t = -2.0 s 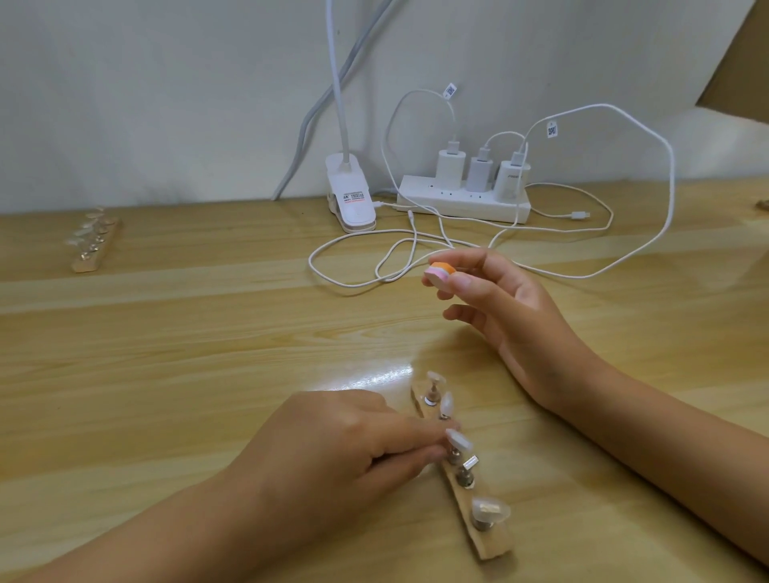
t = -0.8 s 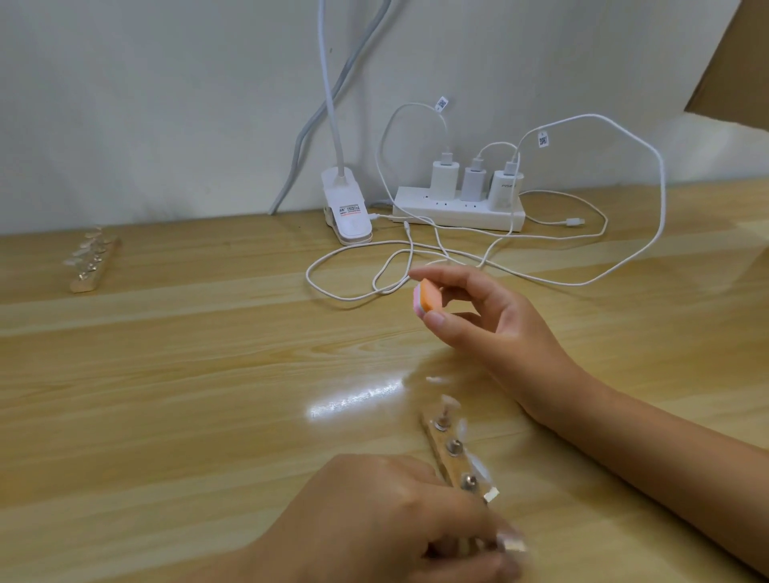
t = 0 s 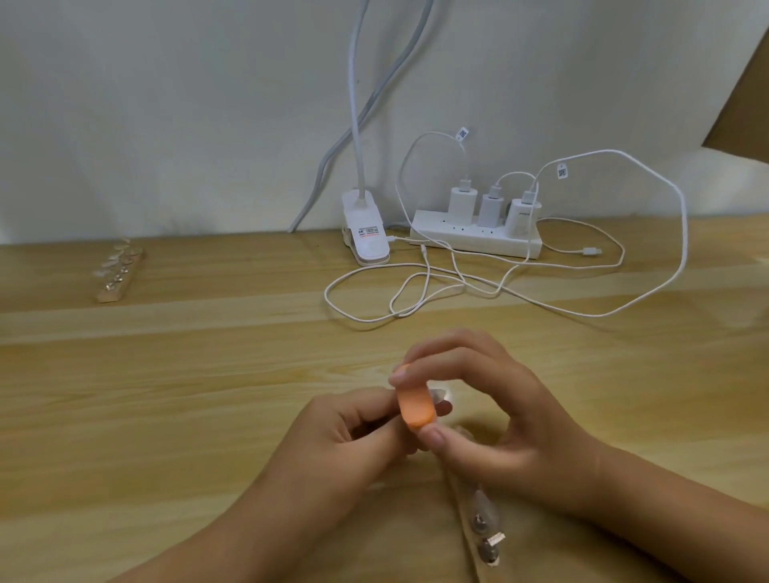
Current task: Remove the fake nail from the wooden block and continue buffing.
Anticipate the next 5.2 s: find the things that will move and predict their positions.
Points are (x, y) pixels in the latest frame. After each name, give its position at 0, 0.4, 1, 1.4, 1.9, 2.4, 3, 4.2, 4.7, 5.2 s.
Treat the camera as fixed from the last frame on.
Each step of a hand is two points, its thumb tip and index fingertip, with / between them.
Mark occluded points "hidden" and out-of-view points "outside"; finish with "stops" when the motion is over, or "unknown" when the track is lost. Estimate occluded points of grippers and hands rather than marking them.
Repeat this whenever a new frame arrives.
pink and orange nail buffer: (416, 405) (441, 357) (415, 404) (437, 343) (429, 372) (421, 393) (448, 343) (420, 369) (424, 379) (419, 380)
large fake nail on metal stand: (441, 397) (415, 386) (413, 388) (412, 389) (414, 394) (412, 389) (409, 384) (416, 397) (416, 393) (415, 390)
left hand: (446, 425)/(456, 402) (419, 409)/(446, 399) (429, 399)/(449, 403) (416, 402)/(446, 407) (429, 398)/(445, 413) (425, 399)/(444, 406) (414, 397)/(435, 375) (425, 404)/(428, 408) (441, 410)/(422, 408) (421, 407)/(424, 401)
right hand: (419, 412)/(400, 371) (437, 382)/(436, 340) (417, 418)/(418, 373) (435, 366)/(438, 341) (433, 398)/(428, 370) (423, 403)/(422, 372) (457, 345)/(442, 320) (445, 361)/(413, 356) (422, 402)/(421, 366) (426, 384)/(420, 365)

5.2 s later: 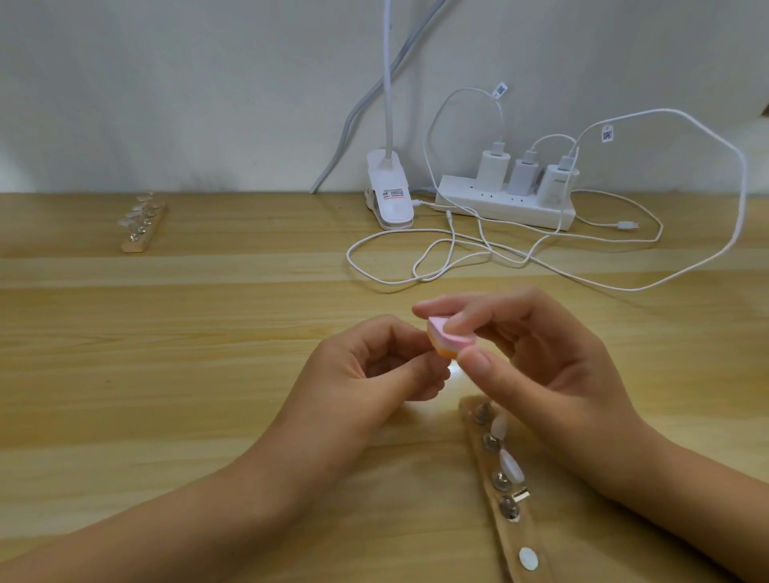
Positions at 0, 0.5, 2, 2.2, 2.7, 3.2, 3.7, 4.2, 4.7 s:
pink and orange nail buffer: (451, 335) (451, 323) (481, 296) (478, 294) (481, 293) (473, 313) (456, 309) (490, 285) (480, 305)
large fake nail on metal stand: (448, 342) (448, 338) (443, 333) (436, 326) (415, 320) (458, 342) (454, 345) (445, 333) (451, 332)
left hand: (450, 363)/(452, 358) (446, 359)/(437, 353) (452, 355)/(438, 338) (435, 342)/(453, 329) (420, 342)/(442, 351) (451, 360)/(480, 357) (446, 360)/(484, 366) (452, 352)/(465, 334) (453, 356)/(456, 337)
right hand: (458, 339)/(451, 320) (468, 330)/(468, 317) (503, 299)/(494, 287) (502, 295)/(492, 284) (503, 294)/(492, 281) (486, 329)/(458, 261) (467, 320)/(464, 305) (498, 298)/(487, 239) (499, 313)/(477, 271)

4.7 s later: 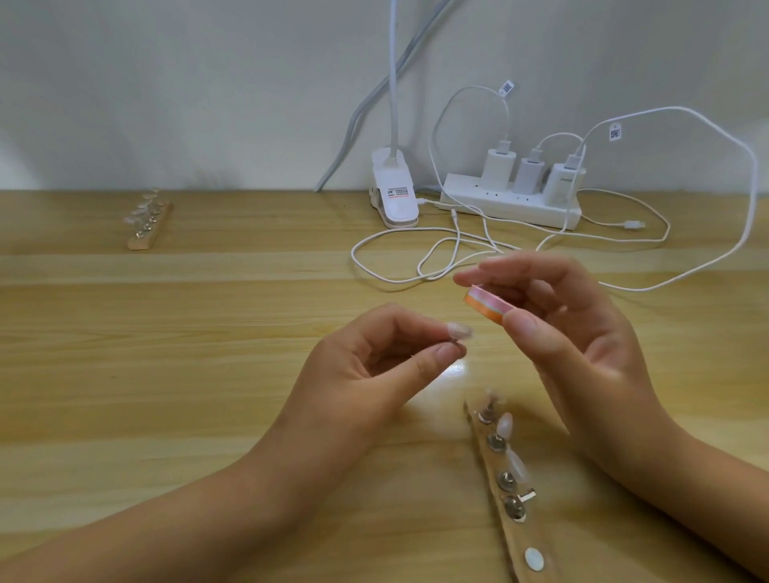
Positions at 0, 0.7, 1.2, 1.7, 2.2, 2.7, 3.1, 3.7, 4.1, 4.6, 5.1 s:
pink and orange nail buffer: (487, 304) (464, 325) (465, 332) (467, 324) (458, 330) (476, 292) (457, 328) (465, 311) (454, 335) (474, 319) (475, 324)
large fake nail on metal stand: (458, 331) (455, 346) (449, 345) (444, 337) (435, 336) (432, 322) (432, 328) (440, 334) (435, 333) (451, 341) (458, 351)
left hand: (460, 354)/(463, 336) (465, 362)/(450, 351) (455, 359)/(451, 349) (455, 360)/(444, 348) (451, 356)/(434, 354) (454, 349)/(443, 331) (445, 348)/(451, 351) (454, 359)/(443, 359) (462, 359)/(444, 360) (453, 363)/(460, 353) (459, 366)/(457, 366)
right hand: (506, 312)/(484, 269) (475, 327)/(473, 313) (476, 328)/(476, 324) (473, 327)/(475, 319) (461, 330)/(466, 323) (477, 309)/(477, 262) (452, 344)/(446, 312) (461, 345)/(469, 295) (456, 349)/(460, 325) (466, 337)/(461, 309) (462, 341)/(460, 324)

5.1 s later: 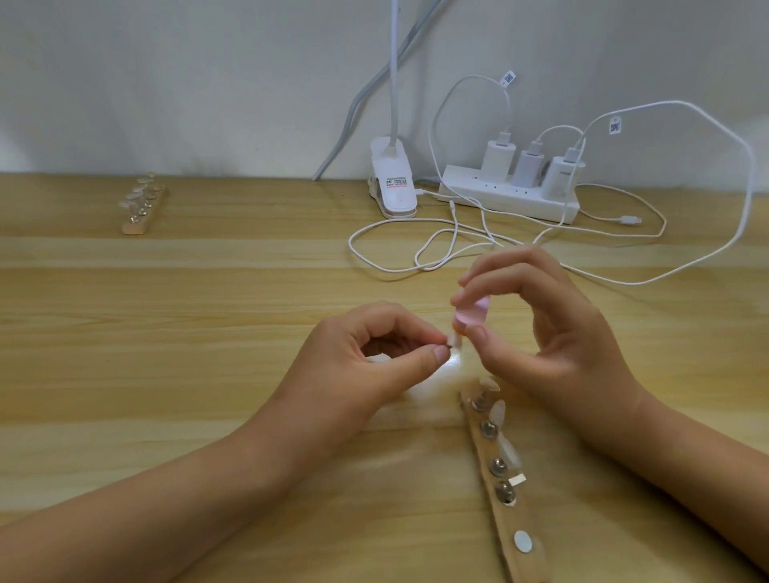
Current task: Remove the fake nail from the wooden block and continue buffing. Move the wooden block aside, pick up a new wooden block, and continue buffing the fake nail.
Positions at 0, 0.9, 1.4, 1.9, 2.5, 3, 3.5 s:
pink and orange nail buffer: (471, 313) (463, 319) (473, 306) (458, 333) (490, 305) stops
wooden block with nail stands: (497, 475) (497, 475) (497, 475) (497, 475) (497, 475) (486, 479) (612, 446)
large fake nail on metal stand: (453, 339) (453, 342) (449, 332) (438, 328) (569, 579) (536, 537) (699, 455)
left hand: (454, 354)/(452, 353) (451, 353)/(446, 355) (452, 348)/(449, 348) (455, 341)/(449, 348) (560, 506)/(534, 520) (513, 507)/(461, 504) (475, 436)/(409, 465)
right hand: (458, 330)/(456, 313) (460, 333)/(451, 314) (464, 322)/(457, 300) (449, 333)/(451, 315) (478, 314)/(462, 283) (576, 408)/(593, 426) (658, 521)/(633, 470)

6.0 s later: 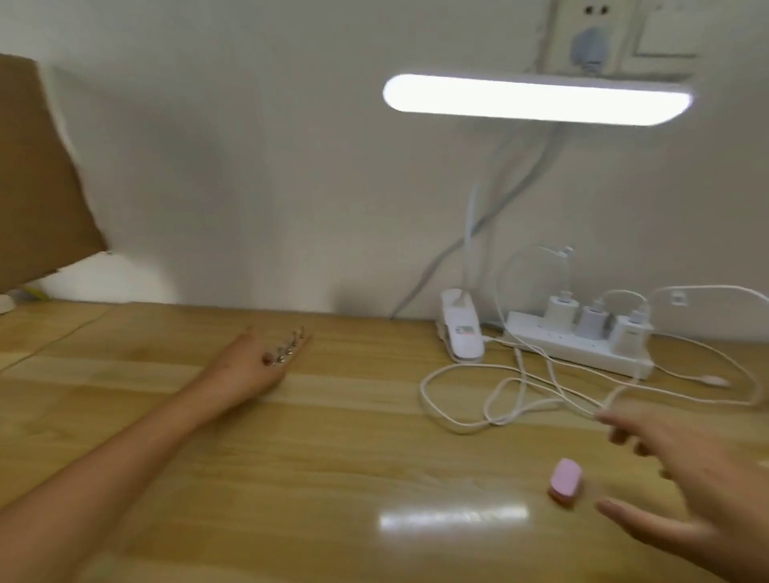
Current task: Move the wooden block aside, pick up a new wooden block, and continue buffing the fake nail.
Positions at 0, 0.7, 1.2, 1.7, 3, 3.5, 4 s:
pink and orange nail buffer: (565, 481) (572, 446) (694, 544) (617, 475) (624, 454) (592, 440) (580, 488)
wooden block with nail stands: (284, 353) outside outside outside outside outside outside
small fake nail on metal stand: hidden (510, 538) (566, 568) outside outside (561, 549) (548, 518)
left hand: (286, 361)/(273, 352) (504, 559)/(530, 491) outside/(580, 568) outside outside (583, 582)/(567, 573) (560, 541)/(557, 528)
right hand: (622, 544)/(591, 429) (574, 477)/(555, 432) (703, 535)/(613, 539) (657, 473)/(570, 495) (677, 467)/(576, 438) (614, 438)/(569, 442) (579, 526)/(564, 452)

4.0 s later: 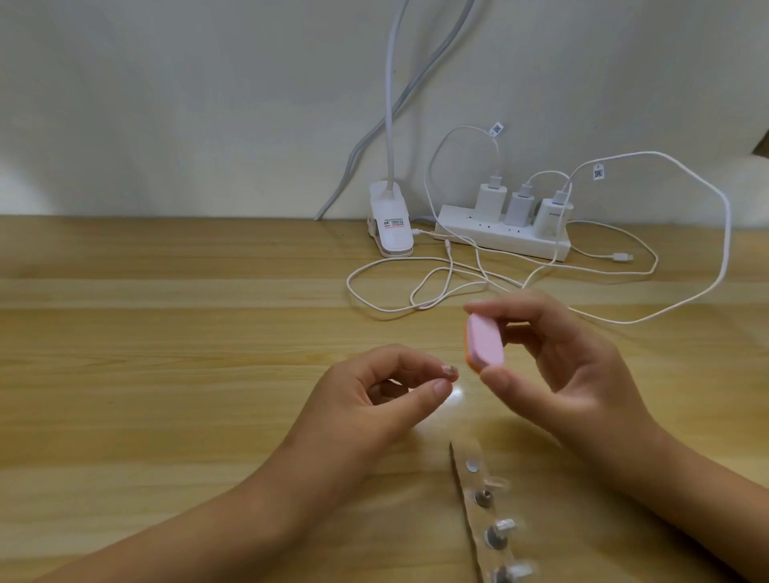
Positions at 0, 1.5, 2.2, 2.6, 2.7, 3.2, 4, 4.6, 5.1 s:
pink and orange nail buffer: (483, 341) (481, 345) (476, 349) (461, 390) (477, 345) (473, 352) (476, 342) (485, 346) (498, 338)
small fake nail on metal stand: (449, 370) (460, 386) (455, 385) (450, 381) (449, 380) (451, 379) (452, 382) (462, 394) (457, 390)
left hand: (458, 387)/(458, 378) (452, 399)/(464, 394) (452, 400)/(457, 395) (458, 401)/(460, 397) (447, 397)/(455, 392) (450, 396)/(450, 392) (449, 399)/(454, 392) (467, 408)/(463, 398) (458, 406)/(460, 395)
right hand: (476, 371)/(469, 310) (485, 368)/(463, 336) (475, 376)/(458, 343) (456, 407)/(447, 357) (476, 375)/(466, 337) (479, 377)/(460, 342) (454, 366)/(457, 332) (468, 369)/(463, 328) (491, 361)/(481, 331)

